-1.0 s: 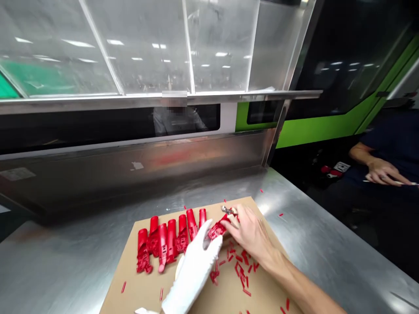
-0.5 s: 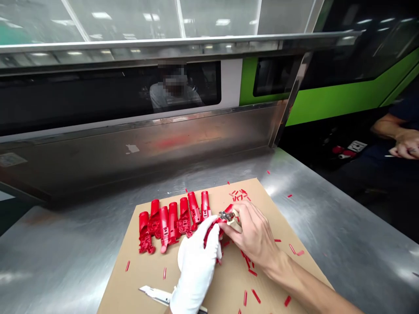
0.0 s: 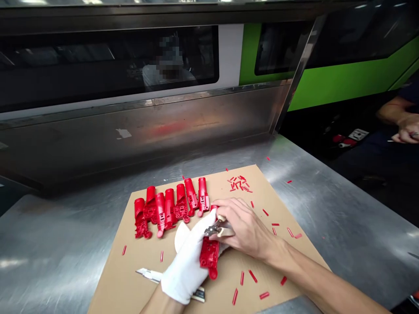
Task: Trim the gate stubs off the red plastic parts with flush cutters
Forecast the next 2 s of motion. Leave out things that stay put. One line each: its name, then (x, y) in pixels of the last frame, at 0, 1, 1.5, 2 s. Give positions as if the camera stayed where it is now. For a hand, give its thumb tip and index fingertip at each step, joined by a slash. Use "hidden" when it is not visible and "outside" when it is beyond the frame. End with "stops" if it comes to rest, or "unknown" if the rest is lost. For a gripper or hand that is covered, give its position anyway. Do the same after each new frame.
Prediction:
red plastic part: (210, 246) (203, 234) (200, 228) (198, 230)
flush cutters: (219, 229) (216, 232) (215, 234) (214, 236)
right hand: (212, 235)/(218, 218) (215, 236)/(219, 221) (213, 241)/(219, 224) (210, 241)/(222, 227)

